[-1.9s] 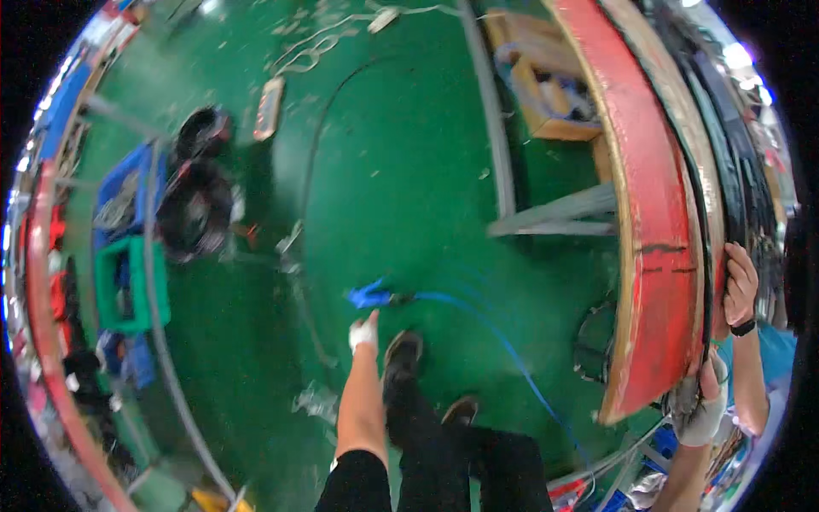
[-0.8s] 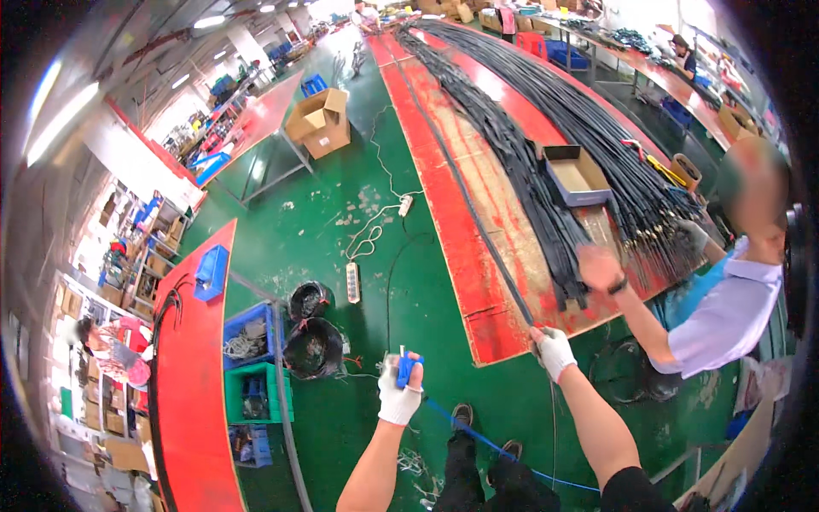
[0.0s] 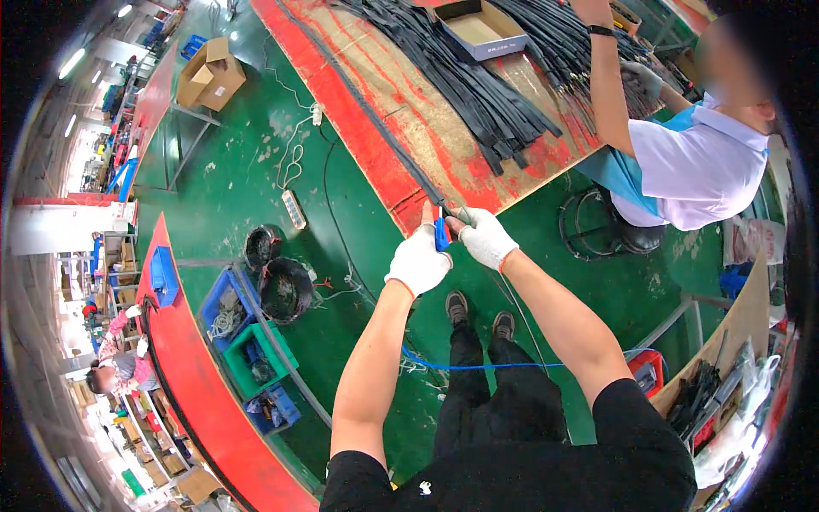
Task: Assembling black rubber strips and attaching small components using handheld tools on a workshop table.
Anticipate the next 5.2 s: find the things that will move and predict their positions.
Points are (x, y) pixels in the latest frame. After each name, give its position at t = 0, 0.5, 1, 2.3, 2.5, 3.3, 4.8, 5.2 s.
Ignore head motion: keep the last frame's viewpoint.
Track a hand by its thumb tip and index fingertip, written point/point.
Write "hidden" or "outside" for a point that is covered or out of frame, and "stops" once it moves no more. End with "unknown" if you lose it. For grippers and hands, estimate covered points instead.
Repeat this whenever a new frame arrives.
long black cable with rubber sleeve: (380, 125) (374, 126) (368, 122) (363, 121) (363, 121) (363, 118) (350, 99) (354, 95)
thin metal pull wire: (526, 320) (519, 325) (516, 327) (517, 335) (519, 333) (524, 331) (529, 327) (533, 330)
left hand: (443, 258)/(420, 206) (438, 256)/(409, 207) (430, 258)/(408, 207) (432, 254)/(396, 206) (436, 263)/(407, 211) (437, 251)/(399, 203) (452, 243)/(418, 210) (452, 233)/(419, 194)
right hand: (449, 220)/(448, 224) (440, 226)/(442, 221) (435, 228)/(434, 230) (427, 233)/(420, 212) (428, 231)/(423, 212) (431, 229)/(422, 211) (453, 232)/(453, 228) (460, 227)/(460, 227)

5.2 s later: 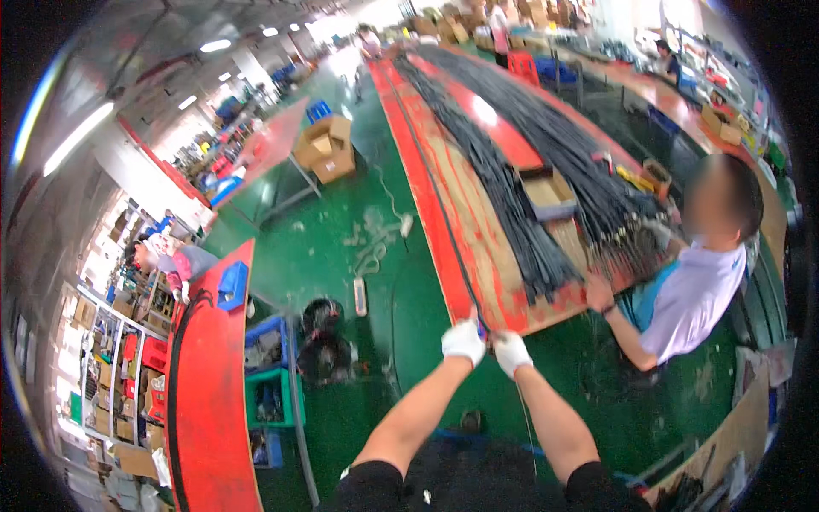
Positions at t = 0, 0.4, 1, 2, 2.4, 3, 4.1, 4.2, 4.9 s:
blue air blow gun with hose: (482, 332) (474, 333) (470, 332) (463, 331) (472, 339) (477, 354) (467, 369) (463, 371) (458, 365)
long black cable with rubber sleeve: (448, 230) (448, 244) (446, 245) (437, 230) (441, 245) (464, 261) (467, 297) (463, 299) (463, 304)
thin metal pull wire: (527, 422) (528, 430) (526, 435) (518, 438) (522, 450) hidden (521, 423) (515, 418) (528, 452)
left hand: (485, 337)/(471, 307) (476, 345)/(466, 312) (470, 339)/(460, 309) (467, 344)/(452, 309) (472, 344)/(460, 317) (475, 364)/(469, 332) (465, 379)/(469, 346) stops
right hand: (491, 337)/(491, 338) (488, 340)/(488, 350) (484, 341)/(485, 350) (472, 344)/(470, 349) (480, 353)/(482, 356) (492, 377)/(490, 386) (490, 358)/(483, 364) (479, 356)/(474, 360) (470, 365)/(470, 360)

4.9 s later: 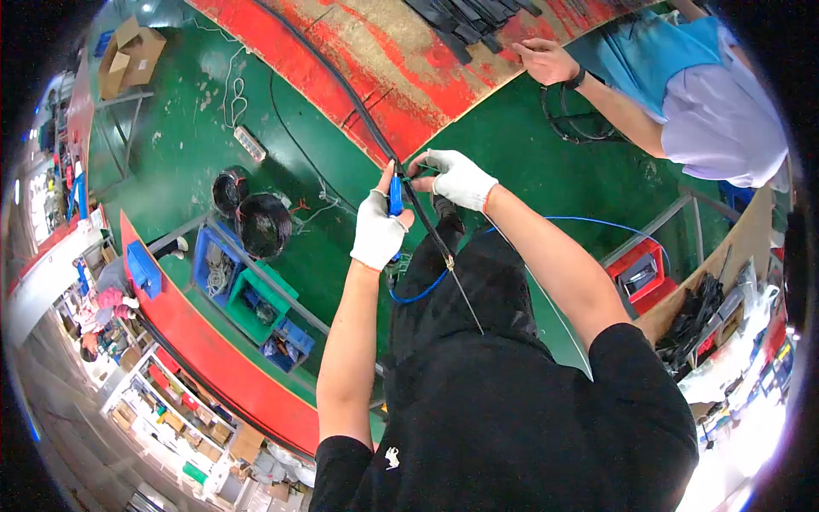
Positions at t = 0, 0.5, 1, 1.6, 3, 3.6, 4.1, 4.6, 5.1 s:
blue air blow gun with hose: (395, 196) (394, 193) (394, 191) (399, 190) (414, 183) (416, 175) (421, 181) (435, 191) (459, 217)
long black cable with rubber sleeve: (354, 100) (352, 95) (351, 95) (358, 105) (364, 104) (343, 81) (324, 65) (289, 48) (330, 64)
thin metal pull wire: (548, 300) (555, 303) (539, 295) (546, 318) (582, 354) hidden hidden (536, 289) (562, 337)
left hand: (407, 214)/(390, 164) (404, 214)/(388, 163) (406, 209)/(386, 162) (411, 207)/(391, 162) (422, 198)/(401, 155) (424, 189)/(401, 148) (425, 184)/(406, 154) (443, 201)/(412, 165) (468, 220)/(441, 186)
right hand: (414, 187)/(409, 175) (414, 184)/(409, 169) (433, 218)/(424, 201) (459, 257)/(458, 243) (545, 297)/(541, 287) (462, 219)/(471, 214) (461, 207)/(468, 206) (458, 205)/(459, 211) (471, 213)/(470, 219)

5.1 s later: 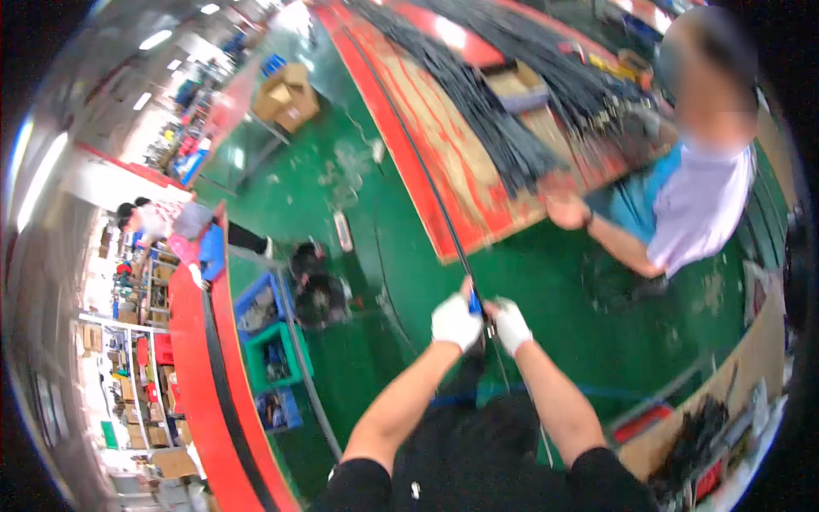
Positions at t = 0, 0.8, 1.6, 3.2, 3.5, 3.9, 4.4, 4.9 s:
blue air blow gun with hose: (475, 303) (478, 323) (486, 329) (494, 335) (493, 333) (491, 333) (501, 337) (507, 342)
long black cable with rubber sleeve: (425, 173) (440, 211) (430, 192) (451, 224) (452, 221) (454, 222) (457, 235) (454, 207)
thin metal pull wire: (543, 435) (547, 426) (559, 451) (556, 437) (555, 426) (560, 419) (574, 469) (569, 459)
left hand: (480, 307)/(468, 277) (478, 333)/(472, 295) (490, 337)/(477, 302) (495, 344)/(485, 307) (494, 343)/(486, 309) (492, 344)/(486, 309) (504, 343)/(494, 314) (507, 351)/(505, 317)
right hand: (485, 305)/(483, 313) (486, 306)/(482, 313) (489, 306)/(487, 305) (498, 309)/(493, 314) (498, 313)/(496, 314) (499, 318)/(498, 322) (504, 322)/(504, 320) (517, 323)/(516, 325)

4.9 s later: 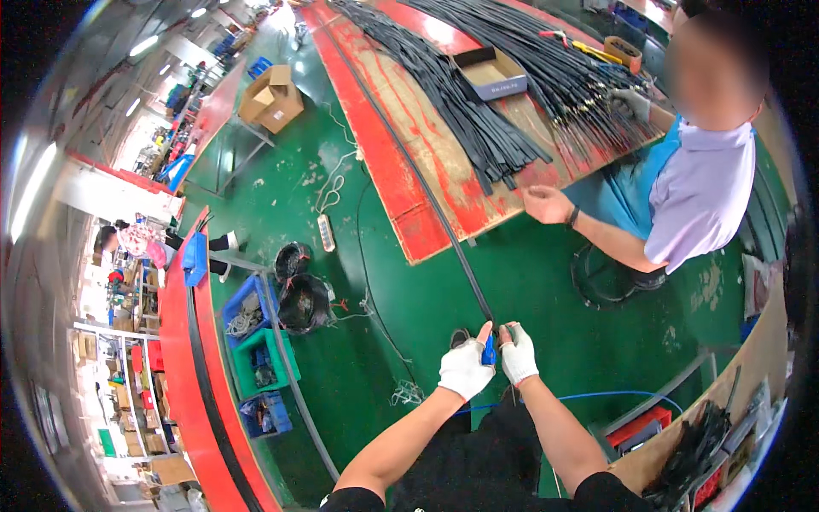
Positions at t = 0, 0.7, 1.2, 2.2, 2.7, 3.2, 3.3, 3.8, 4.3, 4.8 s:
blue air blow gun with hose: (489, 349) (484, 361) stops
long black cable with rubber sleeve: (433, 202) (447, 236) (450, 244) (455, 259) (454, 258) (453, 258) (455, 259) (455, 262) (452, 259) (449, 256)
thin metal pull wire: (554, 476) (553, 485) (552, 448) (536, 417) (541, 432) stops
left hand: (488, 359)/(487, 321) (483, 367)/(483, 333) (489, 370)/(480, 334) (489, 373)/(479, 338) (488, 372)/(479, 337) (480, 374)/(482, 335) (481, 374)/(484, 334) (479, 372)/(482, 336) stops
right hand: (501, 328)/(500, 330) (494, 339)/(499, 333) (493, 343)/(496, 343) (499, 362)/(504, 363) (499, 365)/(503, 364) (497, 350)/(500, 357) (500, 347)/(501, 354) (496, 358)/(501, 362) (498, 362)/(503, 366) (503, 352)/(502, 362)

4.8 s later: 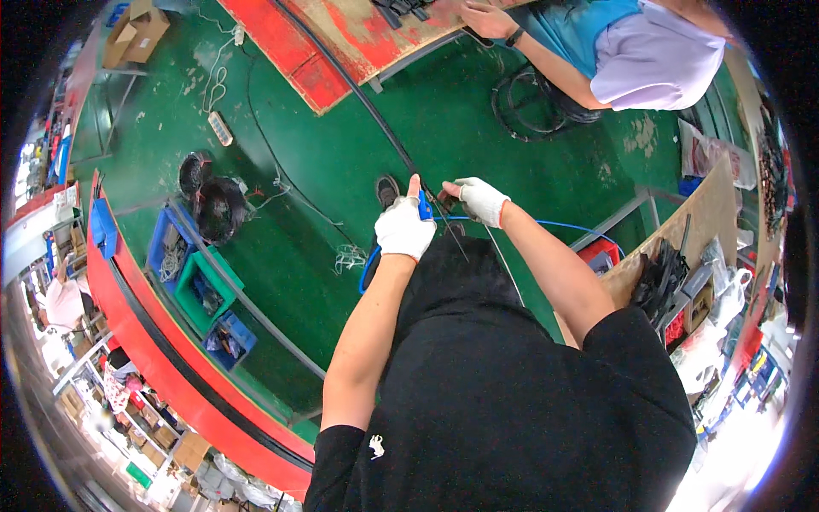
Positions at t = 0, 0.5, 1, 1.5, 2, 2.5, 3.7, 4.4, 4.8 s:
blue air blow gun with hose: (424, 206) (445, 230) (391, 227) (340, 154) (330, 202) (337, 201) (345, 196) (336, 196) (326, 176)
long black cable with rubber sleeve: (361, 97) (352, 79) (278, 17) outside outside (263, 7) outside (285, 12) (280, 9)
thin metal pull wire: (505, 264) (513, 286) (491, 257) (494, 229) (502, 212) (484, 210) hidden hidden hidden
left hand: (422, 213)/(413, 177) (441, 236)/(430, 194) (393, 231)/(385, 207) (348, 164)/(333, 137) (340, 208)/(315, 189) (349, 210)/(327, 180) (356, 206)/(339, 177) (345, 202)/(327, 177) (335, 183)/(320, 157)
right hand: (443, 186)/(443, 198) (416, 172)/(418, 183) (419, 171)/(421, 179) (450, 164)/(456, 171) (448, 154)/(456, 153) (429, 159)/(432, 164) (438, 158)/(442, 167) (443, 163)/(449, 171) (446, 164)/(454, 173)

